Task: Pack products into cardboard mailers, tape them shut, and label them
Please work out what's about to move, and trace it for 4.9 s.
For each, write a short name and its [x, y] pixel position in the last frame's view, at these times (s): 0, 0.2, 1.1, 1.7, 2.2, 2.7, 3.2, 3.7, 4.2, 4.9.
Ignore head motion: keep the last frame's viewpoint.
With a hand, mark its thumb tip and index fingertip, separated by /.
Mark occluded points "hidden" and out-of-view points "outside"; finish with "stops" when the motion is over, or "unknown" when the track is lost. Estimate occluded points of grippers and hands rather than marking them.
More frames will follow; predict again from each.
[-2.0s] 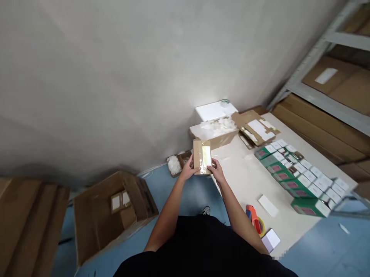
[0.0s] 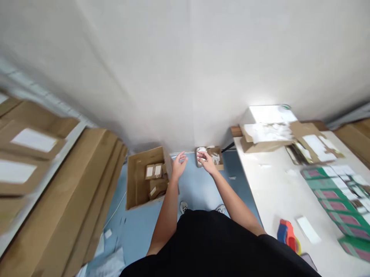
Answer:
orange and blue tape dispenser: [287, 235] [287, 235] [287, 235] [289, 230] [333, 229] outside outside outside [365, 222] [346, 187]
left hand: [187, 157]/[184, 152] [221, 153]/[218, 147] [316, 183]/[317, 180] [299, 205]/[295, 204] [328, 204]/[321, 201] outside outside outside outside outside
right hand: [198, 159]/[198, 153] [234, 157]/[234, 152] [325, 204]/[329, 204] [280, 226]/[285, 226] [331, 233]/[329, 233] outside outside/[368, 233] outside/[369, 232] [365, 233]/[360, 227] [344, 192]/[343, 191]

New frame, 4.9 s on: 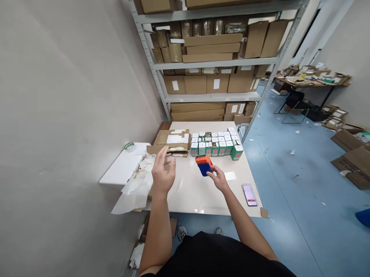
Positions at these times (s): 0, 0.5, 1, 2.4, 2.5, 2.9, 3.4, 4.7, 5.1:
orange and blue tape dispenser: [205, 165] [139, 163] [121, 169] stops
small green and white product box: [237, 152] [237, 152] [237, 152] [237, 152] [237, 152] [235, 150] [229, 152] [196, 178] [196, 177]
left hand: [173, 159]/[167, 145] [108, 182]/[106, 173] [65, 212]/[63, 204] [219, 149]/[220, 144] [225, 149]/[226, 145] [236, 152]/[236, 146] [230, 153]/[230, 147] [193, 177]/[194, 173] [192, 179]/[194, 175]
right hand: [207, 172]/[207, 169] [143, 169]/[146, 166] [121, 175]/[121, 173] [231, 150]/[232, 146] [236, 149]/[237, 145] [241, 151]/[244, 146] [234, 154]/[234, 146] [197, 184]/[198, 172] [197, 186]/[199, 174]

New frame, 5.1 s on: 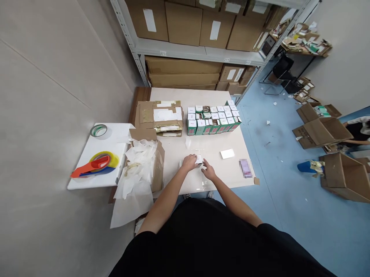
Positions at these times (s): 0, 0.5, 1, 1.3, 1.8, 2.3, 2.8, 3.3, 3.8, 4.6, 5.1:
cream tumbler with a metal rim: hidden hidden hidden hidden hidden [197, 160] [196, 160] [200, 154] [221, 145] [233, 149] [237, 152]
left hand: [197, 164]/[197, 160] [191, 155]/[190, 151] [197, 162]/[197, 156] [195, 160]/[195, 156] [197, 167]/[195, 156] [198, 167]/[195, 156] [197, 167]/[196, 157] [199, 168]/[195, 158] [203, 154]/[191, 139] [245, 148]/[219, 119] [250, 146]/[214, 121]
right hand: [202, 170]/[202, 158] [202, 171]/[201, 160] [202, 172]/[200, 161] [203, 171]/[201, 161] [197, 163]/[201, 161] [205, 161]/[206, 155] [196, 165]/[198, 159] [203, 152]/[204, 144] [220, 137]/[224, 129] [229, 163]/[236, 128] [241, 169]/[242, 134]

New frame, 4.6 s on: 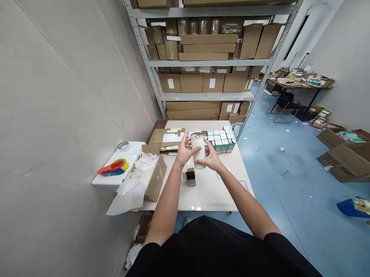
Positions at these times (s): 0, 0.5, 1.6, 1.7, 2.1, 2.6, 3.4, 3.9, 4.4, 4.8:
cream tumbler with a metal rim: [198, 151] [201, 153] [199, 151] [196, 150] [190, 149] [182, 150] [184, 152] [187, 154] [187, 167] [187, 171]
left hand: [200, 147]/[188, 130] [204, 145]/[185, 131] [201, 145]/[183, 129] [198, 144]/[181, 128] [190, 143]/[178, 126] [183, 144]/[171, 128] [185, 145]/[171, 129] [187, 150]/[184, 137] [186, 164]/[184, 154] [188, 173]/[189, 163]
right hand: [195, 161]/[204, 137] [201, 165]/[209, 141] [199, 166]/[208, 142] [197, 166]/[204, 142] [188, 163]/[200, 140] [180, 163]/[195, 140] [181, 164]/[195, 142] [185, 166]/[197, 146] [196, 176]/[197, 174] [195, 176]/[195, 180]

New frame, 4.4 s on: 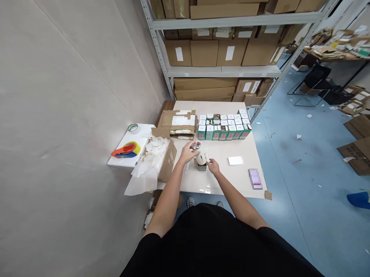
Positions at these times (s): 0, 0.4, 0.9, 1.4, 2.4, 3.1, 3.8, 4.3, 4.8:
small green and white product box: [202, 165] [201, 165] [201, 163] [203, 163] [202, 165] [200, 164] [193, 153] stops
left hand: [199, 152]/[197, 141] [200, 160]/[200, 150] [194, 160]/[194, 155] [200, 162]/[200, 159] [199, 167]/[201, 162] unknown
right hand: [207, 162]/[208, 160] [205, 162]/[206, 166] [207, 165]/[207, 167] [204, 165]/[205, 163] [205, 166]/[204, 164] [202, 165]/[202, 158] [195, 157]/[193, 149] [148, 154]/[145, 152] [126, 159]/[126, 157]

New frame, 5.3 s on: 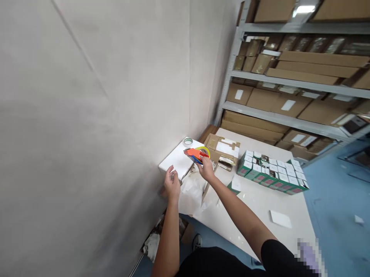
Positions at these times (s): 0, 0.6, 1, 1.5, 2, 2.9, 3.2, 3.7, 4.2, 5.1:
orange and blue tape dispenser: [197, 155] [284, 207] [293, 248] [340, 267] [340, 267] hidden hidden hidden hidden hidden
flattened cardboard mailer with white labels: [223, 148] [223, 148] [223, 148] [223, 148] [223, 148] [223, 148] [220, 145] [221, 146] [229, 137] [230, 134]
left hand: [174, 172]/[172, 166] [246, 184]/[242, 177] [261, 206]/[257, 199] [287, 202]/[284, 196] [259, 178]/[257, 171] [215, 141]/[213, 139] unknown
right hand: [197, 163]/[197, 160] [274, 215]/[273, 212] [285, 253]/[285, 248] [308, 223]/[307, 214] [273, 186]/[271, 178] [227, 151]/[227, 146] [223, 157]/[222, 151] [221, 160]/[221, 153] [241, 144]/[245, 142] [243, 159]/[242, 154]

